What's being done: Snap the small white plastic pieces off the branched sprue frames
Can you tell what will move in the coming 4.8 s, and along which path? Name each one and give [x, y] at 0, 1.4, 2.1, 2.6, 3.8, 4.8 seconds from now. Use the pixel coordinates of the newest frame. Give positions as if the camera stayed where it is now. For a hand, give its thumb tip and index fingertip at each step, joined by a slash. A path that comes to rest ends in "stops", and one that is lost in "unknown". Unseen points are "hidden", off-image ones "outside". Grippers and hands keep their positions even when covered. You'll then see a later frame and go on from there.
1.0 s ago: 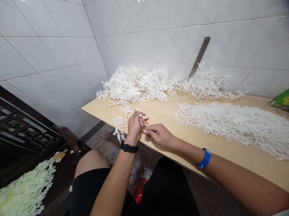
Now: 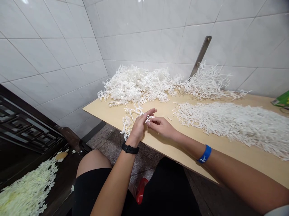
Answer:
white branched plastic sprue frame: [134, 119] [128, 120] [137, 117] [141, 112] [146, 121] [145, 120]
left hand: [147, 112]/[155, 111] [137, 110]/[144, 110] [155, 116]/[160, 113] [138, 110]/[142, 108] [146, 112]/[149, 113] [146, 113]/[145, 107]

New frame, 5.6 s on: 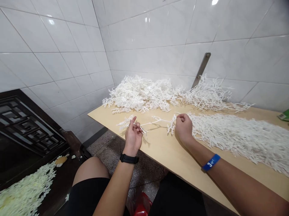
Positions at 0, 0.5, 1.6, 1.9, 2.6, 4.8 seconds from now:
left hand: [132, 119]/[136, 118] [134, 118]/[143, 120] [142, 119]/[148, 116] [143, 120]/[150, 115] [139, 115]/[141, 123] unknown
right hand: [177, 120]/[177, 119] [170, 121]/[169, 117] [145, 136]/[147, 130] [147, 133]/[150, 134] [147, 141]/[151, 150] [193, 118]/[190, 120]

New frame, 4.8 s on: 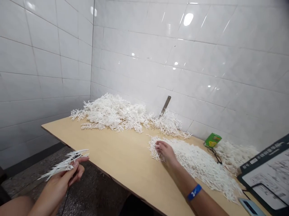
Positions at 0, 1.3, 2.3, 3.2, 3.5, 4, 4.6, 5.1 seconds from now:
white branched plastic sprue frame: hidden [128, 140] [127, 141] [181, 169] [181, 175] [181, 175] [183, 179] [189, 181]
right hand: [159, 140]/[157, 142] [138, 154]/[136, 146] [138, 139]/[140, 136] outside/[176, 210] [185, 183]/[186, 176] [178, 184]/[177, 181] [184, 184]/[187, 176] [185, 184]/[182, 184]

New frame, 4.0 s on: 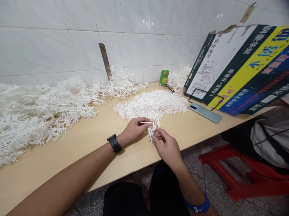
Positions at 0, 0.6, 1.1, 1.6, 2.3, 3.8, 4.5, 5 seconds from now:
white branched plastic sprue frame: [153, 127] [155, 129] [160, 127] [162, 125] [164, 127] [159, 126] [156, 126] [155, 125]
left hand: [152, 124]/[152, 125] [154, 127]/[153, 131] [159, 127]/[154, 133] [161, 124]/[157, 132] [165, 125]/[162, 131] [157, 119]/[153, 120] [155, 131]/[153, 139] [154, 128]/[150, 137]
right hand: [153, 136]/[152, 133] [158, 132]/[158, 124] [158, 132]/[156, 133] [166, 131]/[163, 133] [166, 129]/[163, 129] [161, 130]/[160, 132] [154, 134]/[151, 136] [151, 137]/[152, 144]

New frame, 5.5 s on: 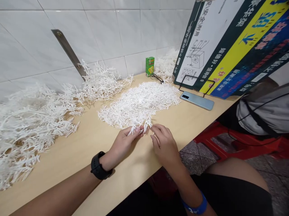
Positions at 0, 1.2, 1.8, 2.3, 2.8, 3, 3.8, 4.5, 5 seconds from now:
white branched plastic sprue frame: [142, 125] [141, 125] [150, 133] [142, 124] [151, 132] [151, 132] [142, 126] [148, 133] [144, 125]
left hand: [142, 128]/[145, 132] [139, 128]/[144, 131] [146, 137]/[148, 145] [139, 129]/[145, 129] [146, 138]/[155, 142] [146, 138]/[155, 141] [138, 127]/[143, 130] [144, 134]/[145, 144] [137, 126]/[145, 128]
right hand: [153, 135]/[148, 131] [152, 136]/[148, 132] [146, 145]/[147, 150] [148, 138]/[146, 133] [144, 144]/[140, 141] [145, 143]/[143, 145] [154, 138]/[150, 139] [146, 146]/[146, 153] [154, 136]/[148, 134]

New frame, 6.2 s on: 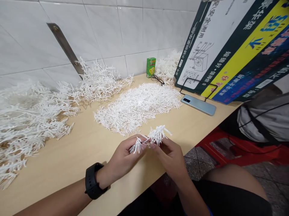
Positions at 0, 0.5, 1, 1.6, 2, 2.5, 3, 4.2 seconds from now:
white branched plastic sprue frame: [150, 139] [143, 149] [136, 144] [140, 143] [133, 141] [142, 144] [134, 141] [142, 142]
left hand: [149, 145]/[153, 148] [136, 186]/[158, 138] [140, 138]/[146, 144] [145, 143]/[153, 142] [139, 134]/[146, 137] [148, 148]/[154, 140] [139, 134]/[146, 137] unknown
right hand: [152, 143]/[153, 149] [150, 153]/[147, 159] [144, 154]/[148, 164] [142, 150]/[145, 155] [152, 145]/[149, 145] [146, 147]/[146, 154] [147, 148]/[146, 153] [152, 143]/[150, 149]

